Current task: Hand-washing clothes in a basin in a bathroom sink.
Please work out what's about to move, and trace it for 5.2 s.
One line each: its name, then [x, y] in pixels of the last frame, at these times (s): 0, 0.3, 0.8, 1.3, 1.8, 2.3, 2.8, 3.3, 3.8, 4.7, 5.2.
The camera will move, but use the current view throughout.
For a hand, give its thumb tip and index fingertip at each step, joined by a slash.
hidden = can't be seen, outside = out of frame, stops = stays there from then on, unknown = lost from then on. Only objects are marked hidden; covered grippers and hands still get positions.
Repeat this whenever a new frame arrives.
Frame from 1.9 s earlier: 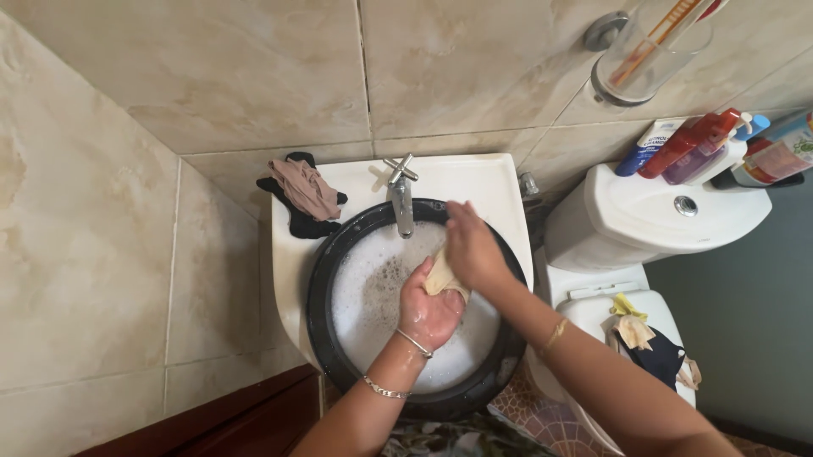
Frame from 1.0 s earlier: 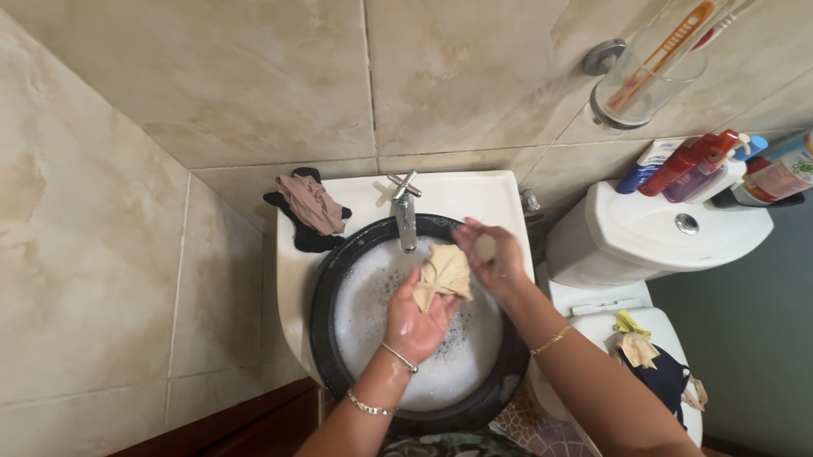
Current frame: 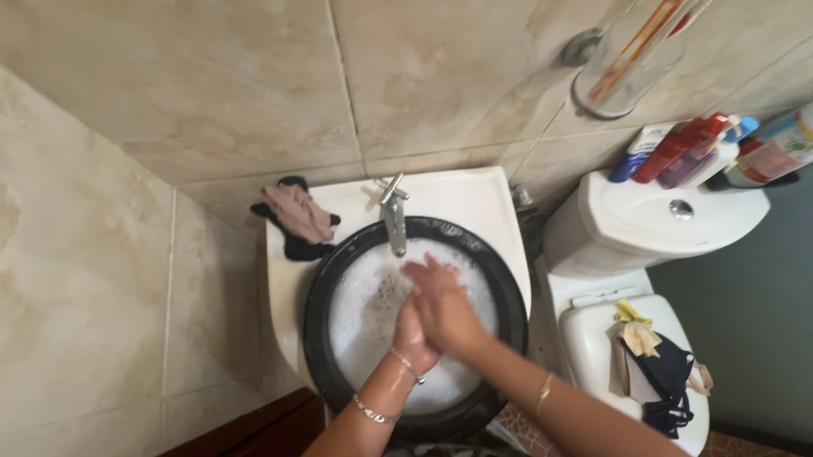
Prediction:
small beige cloth garment: [437, 286] [443, 286] [430, 285] [425, 280] [433, 306] [412, 286] [416, 299] [420, 311] [431, 323] [403, 293] [404, 291]
left hand: [425, 283]/[446, 276] [420, 276]/[444, 276] [439, 301]/[437, 295] [408, 257]/[424, 271] [424, 270]/[436, 293] [388, 278]/[399, 280] [393, 280]/[421, 289] [399, 290]/[389, 281] [431, 291]/[441, 294] [385, 273]/[397, 276] [406, 281]/[426, 287]
right hand: [427, 275]/[419, 258] [461, 206]/[464, 219] [455, 203]/[467, 175] [431, 256]/[425, 263] [417, 251]/[423, 266] [427, 263]/[422, 269] [402, 283]/[407, 287] [424, 288]/[430, 277] [413, 286]/[410, 279] [438, 251]/[423, 266] [399, 277]/[402, 285]

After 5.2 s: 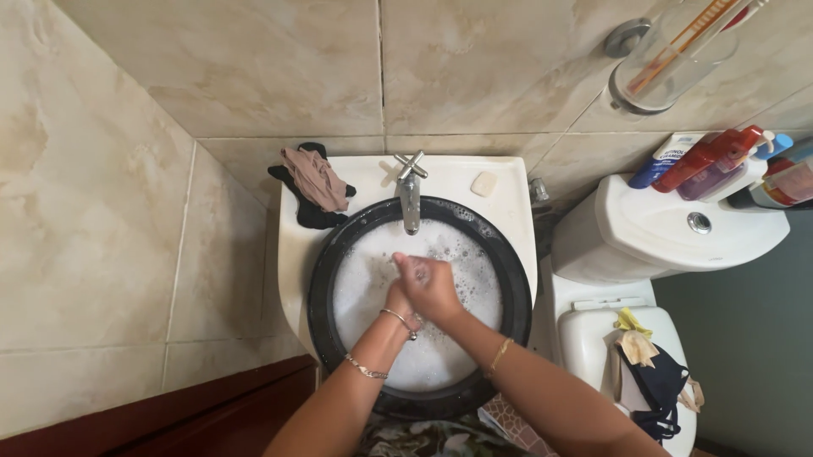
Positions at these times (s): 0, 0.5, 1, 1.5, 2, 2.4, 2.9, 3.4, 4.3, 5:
small beige cloth garment: [408, 270] [409, 268] [416, 267] [424, 266] [426, 268] [411, 267] [417, 270] [421, 272] [425, 271] [418, 269]
left hand: [410, 262]/[430, 269] [388, 255]/[396, 260] [432, 263]/[439, 267] [401, 256]/[397, 251] [423, 244]/[428, 256] [397, 237]/[415, 243] [423, 262]/[435, 268] [410, 267]/[407, 262] [412, 251]/[406, 266] [401, 241]/[415, 252]
right hand: [406, 255]/[408, 264] [422, 252]/[419, 254] [413, 256]/[415, 259] [439, 258]/[441, 237] [442, 247]/[443, 255] [433, 259]/[426, 258] [408, 266]/[414, 268] [438, 256]/[438, 259] [437, 256]/[452, 240] [429, 242]/[425, 252]

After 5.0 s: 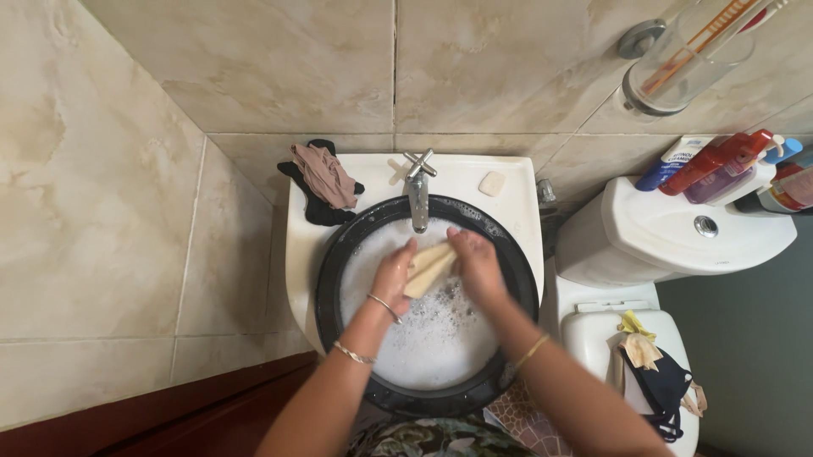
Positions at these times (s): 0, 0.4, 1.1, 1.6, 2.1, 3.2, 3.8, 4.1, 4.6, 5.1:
small beige cloth garment: [429, 268] [432, 268] [436, 268] [429, 274] [422, 281] [423, 286] [440, 313] [420, 271] [439, 316] [430, 267]
left hand: [412, 240]/[426, 251] [415, 252]/[430, 261] [411, 244]/[420, 248] [434, 259]/[444, 262] [408, 254]/[403, 262] [408, 258]/[407, 265] [426, 265]/[447, 270] [400, 264]/[396, 265] [434, 269]/[447, 273] [410, 264]/[401, 259]
right hand: [440, 241]/[436, 252] [412, 248]/[415, 263] [446, 246]/[446, 249] [425, 251]/[428, 256] [446, 272]/[442, 270] [438, 283]/[434, 280] [416, 257]/[420, 264] [447, 263]/[451, 261] [413, 264]/[421, 271] [459, 241]/[468, 252]

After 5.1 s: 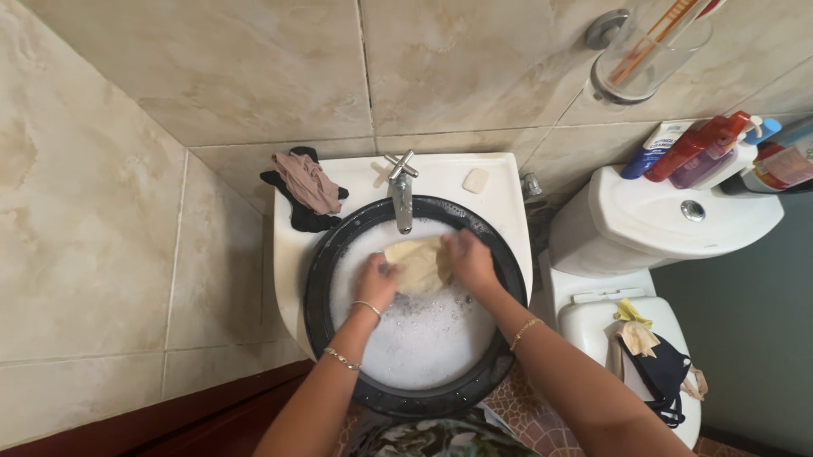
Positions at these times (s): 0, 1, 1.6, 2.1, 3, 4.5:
small beige cloth garment: [418, 265] [401, 289] [431, 275] [425, 271] [433, 267] [438, 287]
left hand: [399, 265]/[390, 259] [385, 269]/[414, 268] [416, 272]/[412, 256] [414, 276]/[411, 267] [416, 276]/[412, 272] [439, 257]/[447, 262]
right hand: [444, 238]/[454, 248] [432, 255]/[432, 272] [439, 260]/[451, 254] [439, 254]/[450, 247] [435, 243]/[426, 246] [434, 231]/[438, 247]

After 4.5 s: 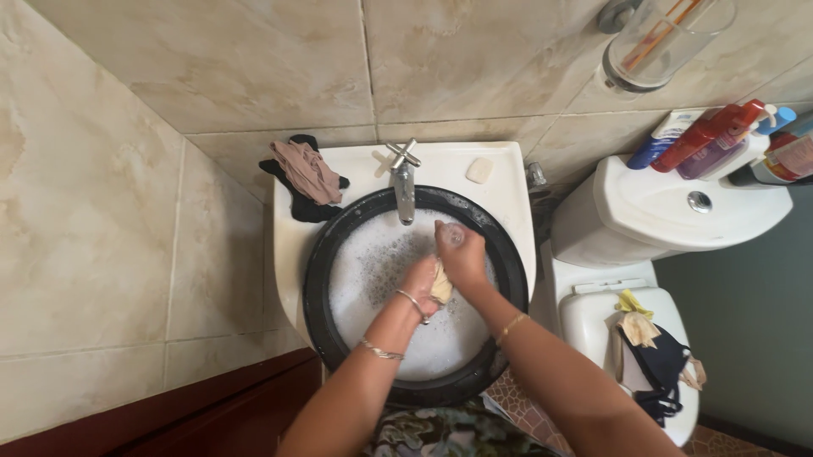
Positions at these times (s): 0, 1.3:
left hand: [441, 252]/[448, 258] [422, 251]/[430, 257]
right hand: [437, 226]/[440, 243] [395, 267]/[398, 266]

